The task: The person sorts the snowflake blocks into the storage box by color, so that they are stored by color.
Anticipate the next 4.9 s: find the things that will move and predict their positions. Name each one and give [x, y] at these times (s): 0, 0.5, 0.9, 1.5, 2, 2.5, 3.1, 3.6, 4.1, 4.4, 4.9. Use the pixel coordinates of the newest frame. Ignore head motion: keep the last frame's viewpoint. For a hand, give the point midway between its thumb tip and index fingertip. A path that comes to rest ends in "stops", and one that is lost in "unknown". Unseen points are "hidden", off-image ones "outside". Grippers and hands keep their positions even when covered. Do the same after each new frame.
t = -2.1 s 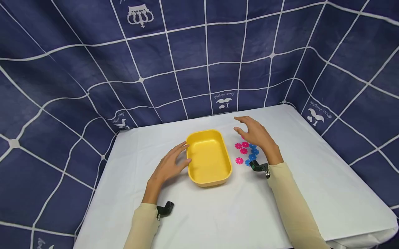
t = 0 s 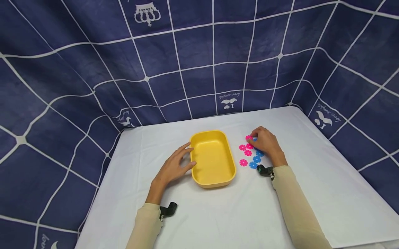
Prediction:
pink snowflake block: [249, 138] [249, 126] [247, 121] [218, 122] [205, 130] [201, 139] [201, 144] [200, 148] stops
right hand: [250, 138] [250, 127] [247, 122] [219, 123] [204, 131] [200, 139] [199, 145] [198, 148] [199, 148] [198, 148] [199, 142]

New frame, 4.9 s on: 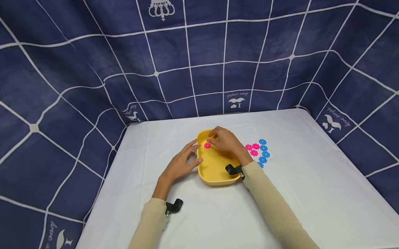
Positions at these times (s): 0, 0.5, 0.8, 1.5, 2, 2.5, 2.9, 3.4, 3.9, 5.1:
pink snowflake block: [249, 147] [249, 147] [249, 147] [249, 147] [249, 147] [249, 147] [249, 145] [247, 141] [245, 131] [216, 135]
right hand: [206, 140] [207, 135] [213, 133] [246, 129] [252, 137] [249, 148] [248, 146] [247, 142] [245, 132] [215, 136]

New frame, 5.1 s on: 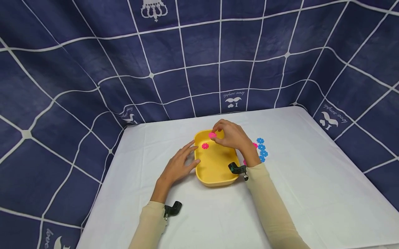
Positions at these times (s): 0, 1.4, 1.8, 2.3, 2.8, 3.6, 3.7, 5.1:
pink snowflake block: [213, 136] [205, 145] [205, 149] [205, 152] stops
right hand: [211, 137] [203, 146] [203, 150] [204, 153] [204, 154] [203, 153] [202, 153] [206, 144]

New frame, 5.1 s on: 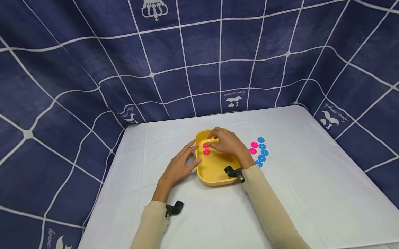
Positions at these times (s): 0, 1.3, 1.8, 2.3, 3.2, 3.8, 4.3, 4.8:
pink snowflake block: [254, 145] [254, 145] [254, 145] [254, 145] [254, 145] [254, 142] [253, 135] [244, 134]
right hand: [206, 143] [240, 132] [252, 132] [255, 140] [254, 147] [254, 143] [253, 137] [244, 135]

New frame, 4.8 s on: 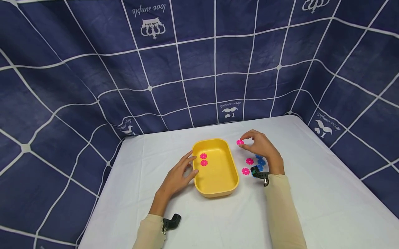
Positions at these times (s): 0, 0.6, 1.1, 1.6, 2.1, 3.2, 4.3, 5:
pink snowflake block: [240, 142] [224, 145] [210, 148] [204, 152] [203, 156] [203, 166] [203, 169] [204, 169]
right hand: [240, 144] [221, 147] [209, 150] [202, 154] [201, 158] [200, 169] [201, 172] [200, 166]

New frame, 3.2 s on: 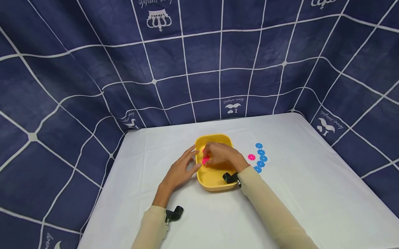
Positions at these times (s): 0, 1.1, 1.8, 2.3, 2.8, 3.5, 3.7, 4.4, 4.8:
right hand: [203, 164] [204, 166] [203, 161] [202, 158] [204, 154] [221, 146] [228, 143] [245, 139] [247, 142]

